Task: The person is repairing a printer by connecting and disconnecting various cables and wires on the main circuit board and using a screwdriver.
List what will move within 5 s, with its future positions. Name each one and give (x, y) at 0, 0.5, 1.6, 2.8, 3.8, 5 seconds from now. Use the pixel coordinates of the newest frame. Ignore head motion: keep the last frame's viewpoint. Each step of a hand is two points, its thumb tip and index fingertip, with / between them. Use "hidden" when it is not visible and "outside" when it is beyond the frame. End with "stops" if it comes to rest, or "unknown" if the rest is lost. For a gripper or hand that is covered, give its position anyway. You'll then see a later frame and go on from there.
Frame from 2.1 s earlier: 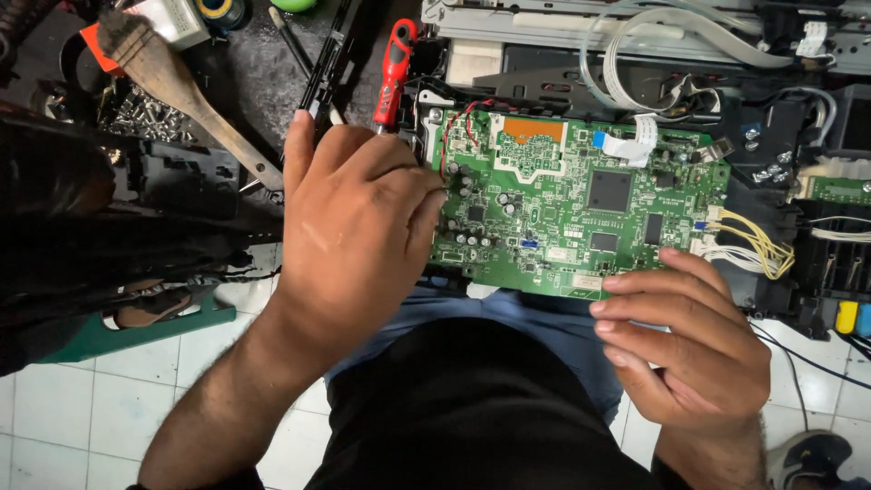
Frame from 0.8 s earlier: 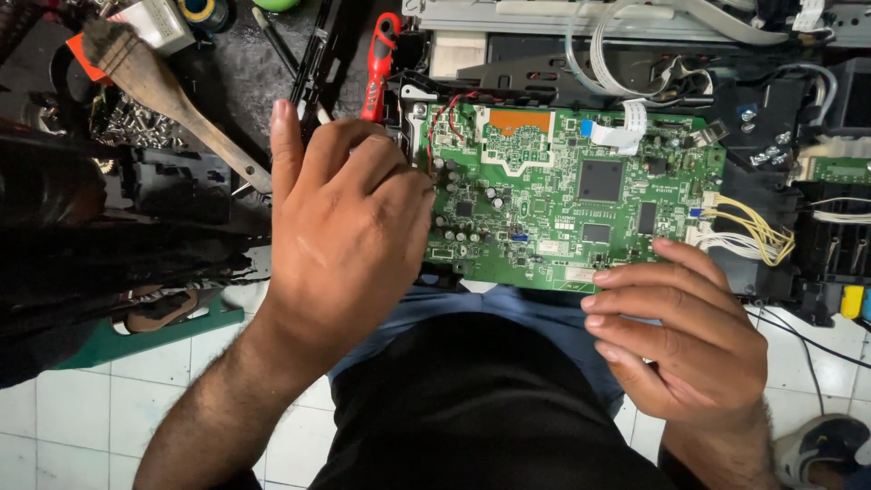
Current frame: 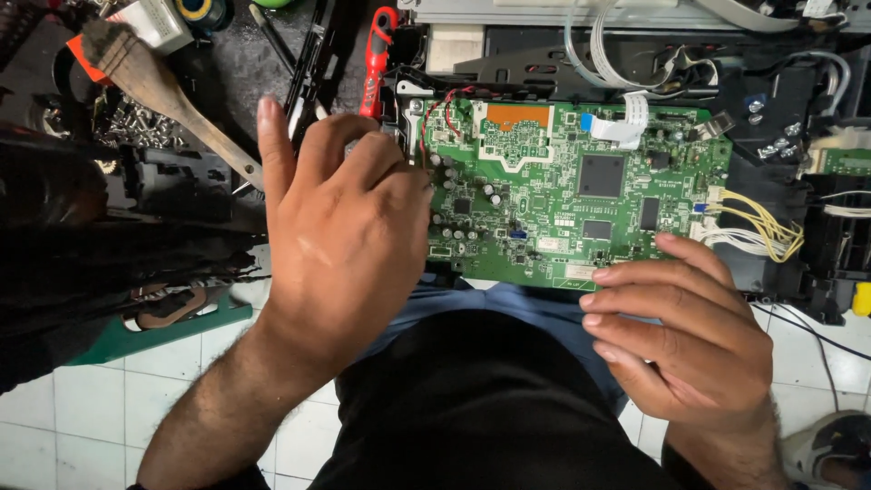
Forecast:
left hand: (414, 171)/(406, 206) (421, 171)/(407, 199) (419, 174)/(399, 214) (401, 190)/(404, 217) (354, 359)/(363, 337) (361, 338)/(361, 342)
right hand: (588, 328)/(589, 332) (591, 329)/(589, 331) (583, 327)/(588, 331) (582, 335)/(584, 344) (671, 265)/(691, 263) (575, 252)/(582, 241)

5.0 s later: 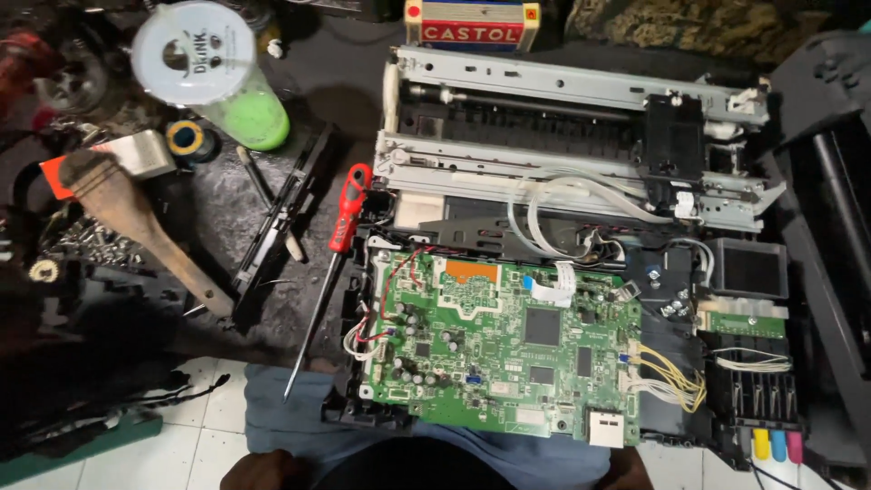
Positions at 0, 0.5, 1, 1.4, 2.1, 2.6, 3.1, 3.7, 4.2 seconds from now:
white ribbon cable with blue tip: (557, 293) (557, 293) (557, 293) (557, 293) (561, 279) (551, 278) (548, 269) (555, 288) (560, 282)
left hand: (298, 465)/(297, 470) outside/(309, 472) outside/(315, 472) outside/(317, 477) outside/(335, 485) outside/(337, 485) outside (327, 486)/outside outside
right hand: (523, 365)/(530, 354) (546, 428)/(549, 411) outside (547, 339)/(549, 313) (534, 286)/(522, 270) (524, 282)/(519, 272) (517, 269)/(522, 273) (532, 294)/(520, 274) (541, 286)/(523, 277)

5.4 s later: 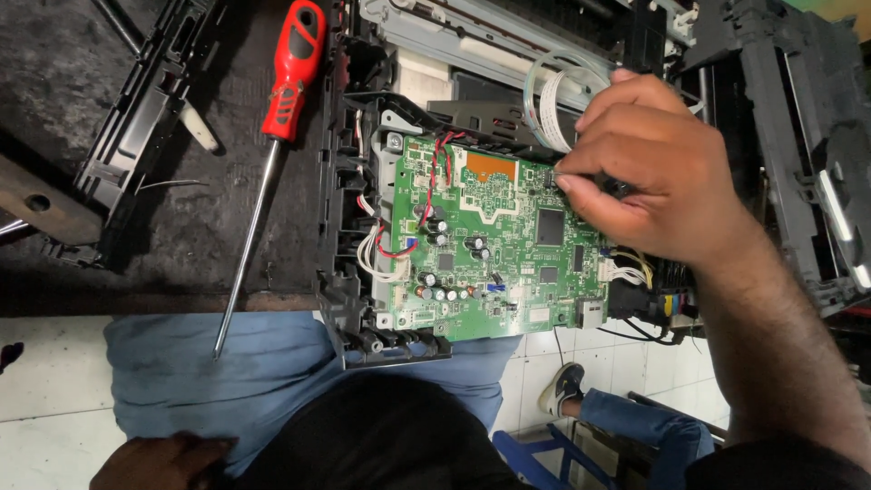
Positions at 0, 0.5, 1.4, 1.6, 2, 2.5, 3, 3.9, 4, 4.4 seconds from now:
white ribbon cable with blue tip: (566, 176) (560, 168) (542, 171) (541, 173) (543, 175) (549, 177) (547, 176) hidden hidden hidden
right hand: (554, 177)/(569, 183) (565, 141)/(575, 169) (547, 158)/(563, 183) (544, 157)/(563, 184) (546, 160)/(567, 187) (554, 167)/(562, 188) (552, 168)/(560, 186) (532, 168)/(547, 186) (531, 167)/(548, 185) (524, 182)/(549, 184)

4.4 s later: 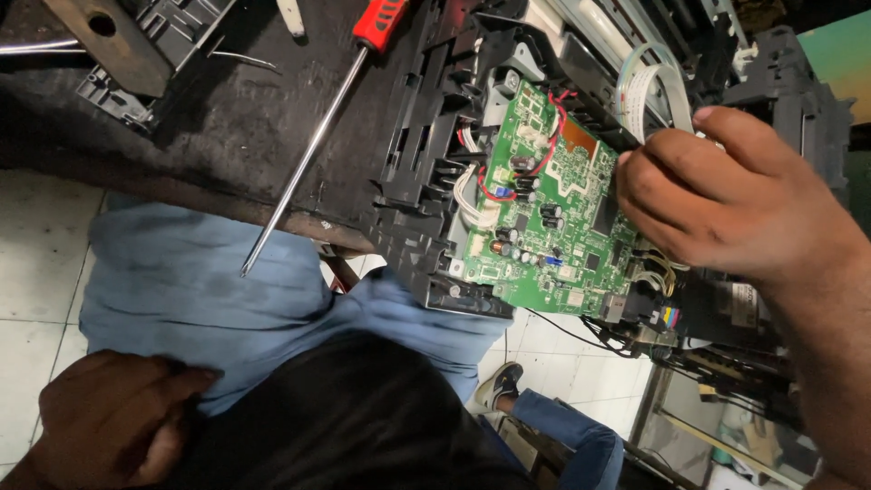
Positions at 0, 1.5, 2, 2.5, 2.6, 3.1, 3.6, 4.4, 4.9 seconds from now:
left hand: (172, 413)/(210, 377) (198, 412)/(205, 363) (134, 410)/(159, 369) (154, 391)/(169, 369) (155, 392)/(171, 372) (160, 386)/(171, 368) (151, 391)/(175, 371) (153, 399)/(171, 375) (179, 366)/(152, 372)
right hand: (613, 167)/(639, 174) (435, 348)/(441, 353) (435, 329)/(415, 335) (671, 287)/(694, 304) (664, 228)/(691, 220) (659, 180)/(678, 186) (650, 187)/(672, 195) (646, 183)/(682, 185) (670, 209)/(711, 201)

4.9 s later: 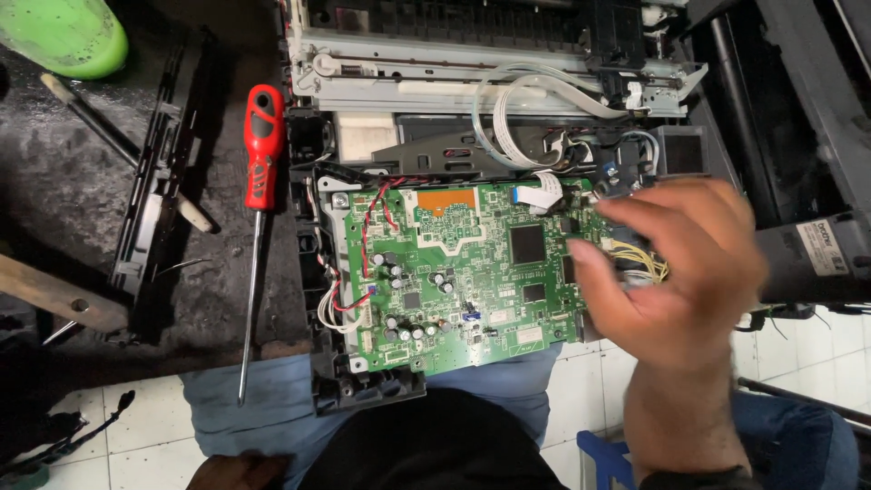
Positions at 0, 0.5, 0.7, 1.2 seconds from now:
left hand: (285, 459)/(275, 465) outside/(277, 469) outside/(279, 465) outside/(273, 464)
right hand: (572, 226)/(606, 205) (526, 460)/(547, 451) (524, 446)/(529, 434) (412, 367)/(434, 395)

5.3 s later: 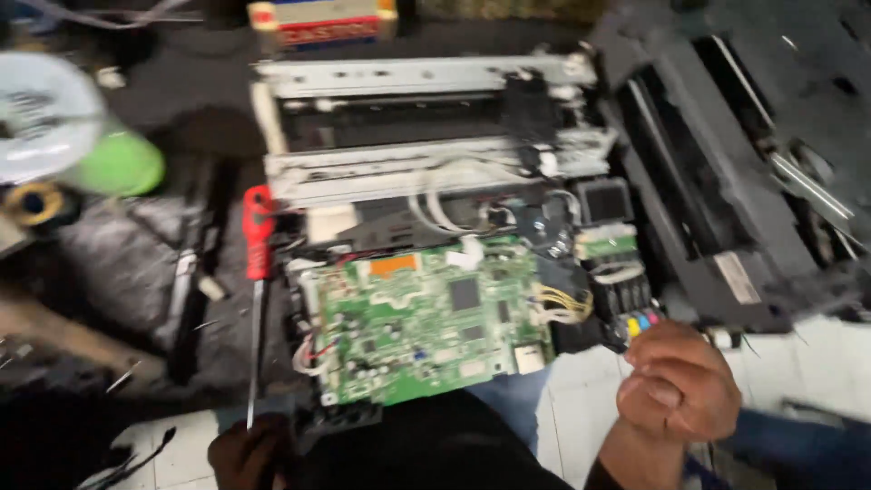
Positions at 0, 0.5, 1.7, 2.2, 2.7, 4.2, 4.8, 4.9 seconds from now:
red-handled screwdriver: (259, 286) (259, 286) (259, 286) (228, 328) (137, 427) outside outside outside
long black plastic printer part: (195, 265) (195, 265) (195, 265) (195, 265) (195, 265) (195, 265) (165, 253) (153, 247)
left hand: (273, 447)/(289, 436) (277, 475)/(277, 442) (198, 440)/(228, 433) outside outside (169, 335)/(104, 351) (148, 335)/(106, 347) (136, 338)/(104, 345)
right hand: (663, 389)/(658, 369) (600, 343)/(620, 338) (533, 424)/(525, 420) (539, 418)/(519, 403) (494, 458)/(485, 459) outside stops

